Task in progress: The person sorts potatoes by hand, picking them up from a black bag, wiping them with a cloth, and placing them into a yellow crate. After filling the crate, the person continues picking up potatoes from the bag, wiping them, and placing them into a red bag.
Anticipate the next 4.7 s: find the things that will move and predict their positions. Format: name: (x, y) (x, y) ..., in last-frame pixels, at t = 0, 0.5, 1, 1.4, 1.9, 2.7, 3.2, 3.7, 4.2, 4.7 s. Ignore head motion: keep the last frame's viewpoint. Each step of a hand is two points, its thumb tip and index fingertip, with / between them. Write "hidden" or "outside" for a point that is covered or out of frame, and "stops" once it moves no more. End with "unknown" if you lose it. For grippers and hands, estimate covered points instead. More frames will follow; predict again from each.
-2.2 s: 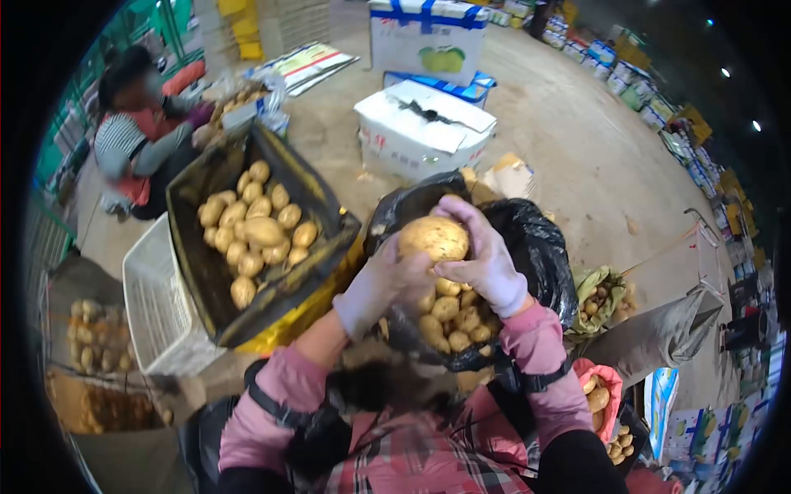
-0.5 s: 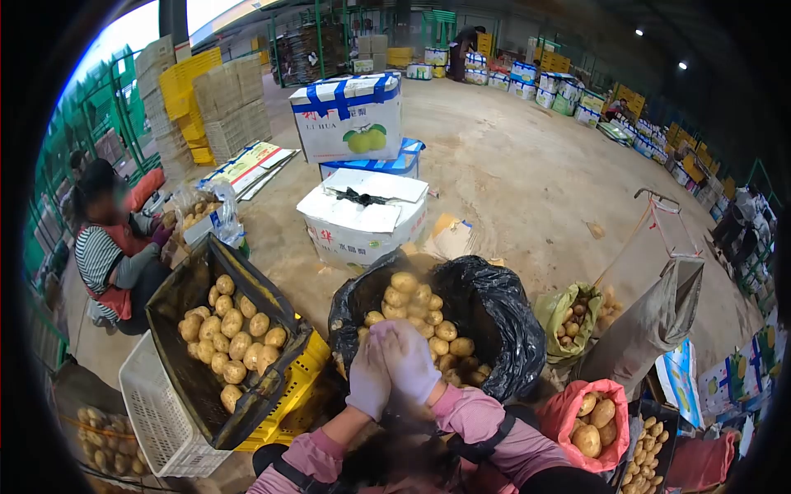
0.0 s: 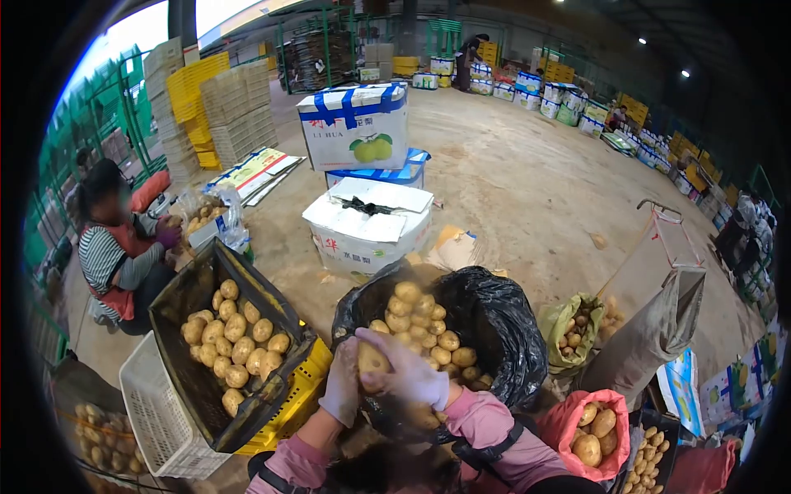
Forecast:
large yellow potato: (372, 361) (373, 372) (362, 361) (375, 353) (364, 360) (273, 359) stops
left hand: (354, 345)/(373, 345) (362, 370)/(360, 341) (319, 340)/(356, 341) (337, 344)/(344, 345) (328, 341)/(365, 342) (255, 340)/(283, 333) (271, 335)/(297, 333) (281, 341)/(311, 339) (306, 338)/(329, 339) (322, 338)/(342, 340)
right hand: (369, 365)/(368, 331) (376, 373)/(364, 340) (371, 360)/(366, 332) (358, 379)/(364, 334) (360, 363)/(363, 331) (411, 324)/(412, 323) (397, 344)/(401, 339) (425, 352)/(425, 349) (417, 364)/(422, 359) (418, 370)/(423, 360)

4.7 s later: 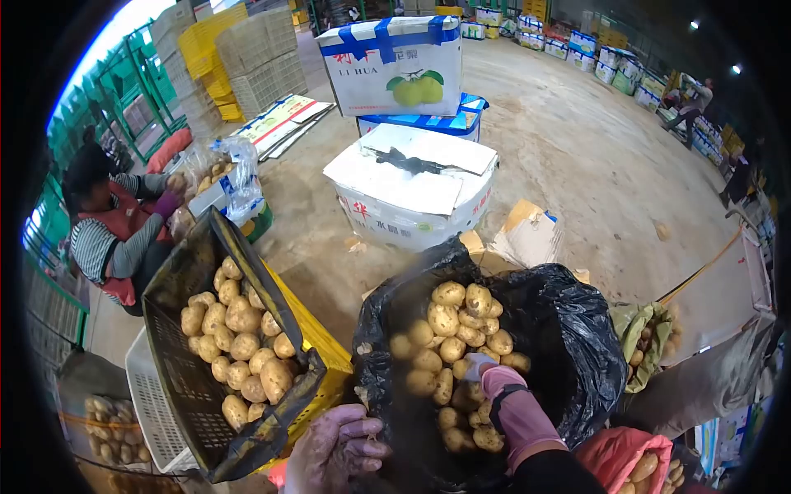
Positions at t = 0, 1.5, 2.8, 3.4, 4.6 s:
large speckled potato: hidden (436, 328) (413, 340) (248, 340) (248, 340)
oval yellow potato: hidden outside outside (398, 442) (389, 456)
left hand: (323, 423)/(357, 412) (375, 482)/(393, 414) (377, 486)/(392, 422) (402, 484)/(384, 406) (347, 424)/(390, 422)
right hand: (458, 378)/(466, 362) (415, 473)/(438, 391) (441, 460)/(433, 401) (431, 421)/(419, 401) (393, 475)/(385, 425)

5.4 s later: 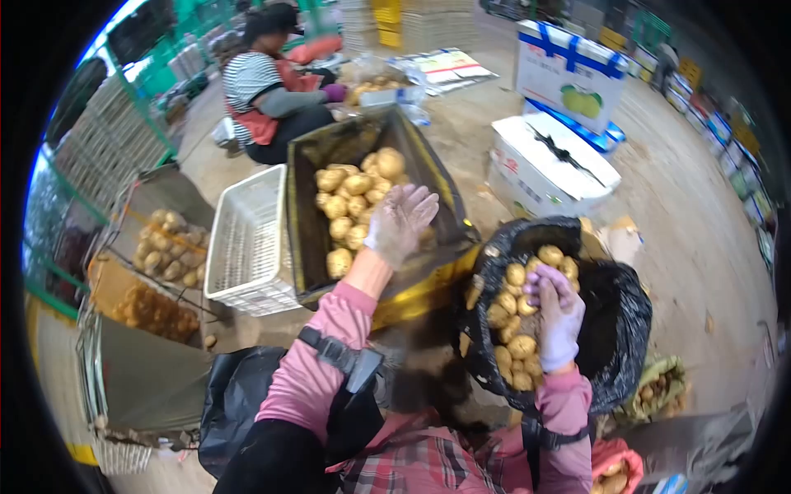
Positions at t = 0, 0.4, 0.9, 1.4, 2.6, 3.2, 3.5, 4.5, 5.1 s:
oval yellow potato: hidden hidden hidden (554, 269) (544, 285) (446, 229) hidden hidden hidden
speckled yellow potato: hidden hidden hidden hidden hidden hidden hidden (545, 253) (548, 299)
left hand: (399, 187)/(418, 186) (506, 295)/(510, 275) (505, 301)/(505, 283) (525, 281)/(535, 289) (534, 301)/(532, 262) (443, 230)/(452, 225) (426, 200)/(443, 199) (515, 276)/(508, 262) (550, 299)/(541, 278)
right hand: (546, 278)/(539, 267) (576, 272)/(571, 270) (508, 286)/(519, 259) (539, 299)/(551, 247) (564, 286)/(556, 267) (530, 287)/(524, 275) (572, 271)/(569, 259) (540, 270)/(541, 246) (534, 324)/(565, 278)

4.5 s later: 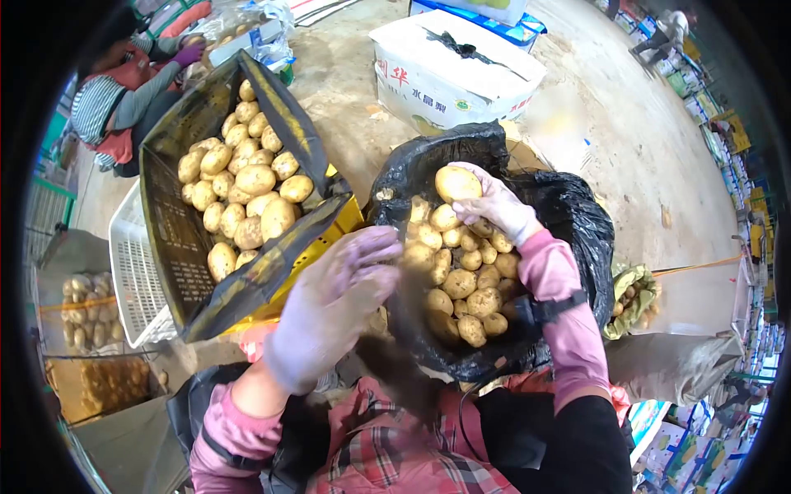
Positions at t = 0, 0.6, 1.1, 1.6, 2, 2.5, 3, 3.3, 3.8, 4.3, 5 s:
speckled yellow potato: (457, 184) (461, 301) (461, 295) (426, 282) (280, 216) hidden hidden hidden hidden hidden hidden
large yellow potato: hidden hidden hidden hidden hidden hidden hidden (481, 221) (383, 350) (381, 415) (404, 455)
left hand: (392, 274)/(386, 235) (461, 314)/(445, 259) (416, 266)/(458, 260) (380, 245)/(431, 233) (237, 202)/(274, 191) (226, 224)/(276, 188) (340, 206)/(358, 199) (395, 262)/(392, 228) (344, 344)/(359, 324) (349, 372)/(366, 358) outside/(390, 441)
right hand: (453, 212)/(449, 174) (444, 346)/(488, 254) (484, 314)/(496, 259) (459, 317)/(468, 266) (478, 284)/(461, 267) (539, 199)/(529, 200) (468, 226)/(480, 208) (479, 248)/(461, 207) (347, 406)/(351, 355) (377, 438)/(375, 419) (443, 478)/(441, 442)

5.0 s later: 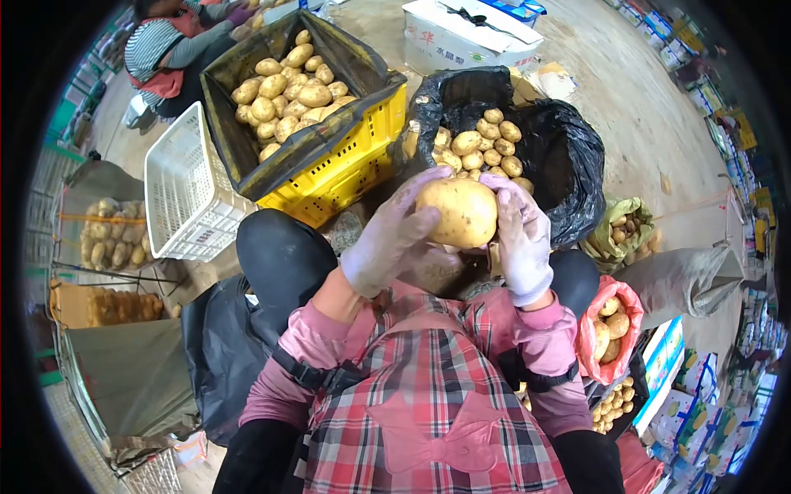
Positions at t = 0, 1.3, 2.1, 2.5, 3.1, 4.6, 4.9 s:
large yellow potato: (456, 211) (270, 88) hidden hidden hidden hidden hidden
grey-brown cloth: hidden (445, 247) (445, 247) (398, 216) (428, 217) (600, 155) (574, 145)
left hand: (440, 204)/(448, 178) (319, 111)/(350, 117) (384, 231)/(388, 233) (348, 210)/(391, 207) (415, 224)/(446, 214) (467, 153)/(464, 137) (501, 154)/(497, 142)
right hand: (495, 196)/(488, 176) (542, 143)/(519, 134) (559, 118)/(541, 113) (415, 242)/(406, 210) (427, 282)/(441, 251) (609, 142)/(615, 124) (594, 136)/(597, 120)

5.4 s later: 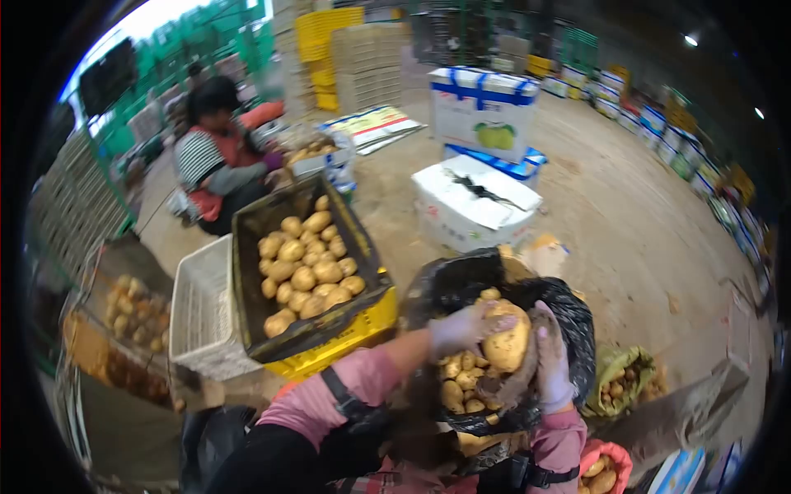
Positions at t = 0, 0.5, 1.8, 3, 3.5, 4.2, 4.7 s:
grey-brown cloth: (517, 377) (499, 333) (508, 348) (481, 334) (502, 359) (533, 388) (632, 375)
long yellow potato: (506, 336) (475, 304) (485, 312) hidden hidden hidden hidden
oval yellow potato: hidden hidden hidden (484, 305) (504, 319) hidden hidden
left hand: (509, 321)/(507, 313) (478, 278)/(498, 292) (476, 287)/(493, 305) (483, 285)/(494, 292) (505, 316)/(503, 307) (404, 257)/(412, 258) (506, 327)/(511, 321)
right hand: (539, 329)/(543, 304) (510, 311)/(527, 290) (501, 315)/(511, 300) (489, 319)/(512, 293) (525, 312)/(523, 307) (533, 332)/(535, 316) (605, 336)/(611, 321)

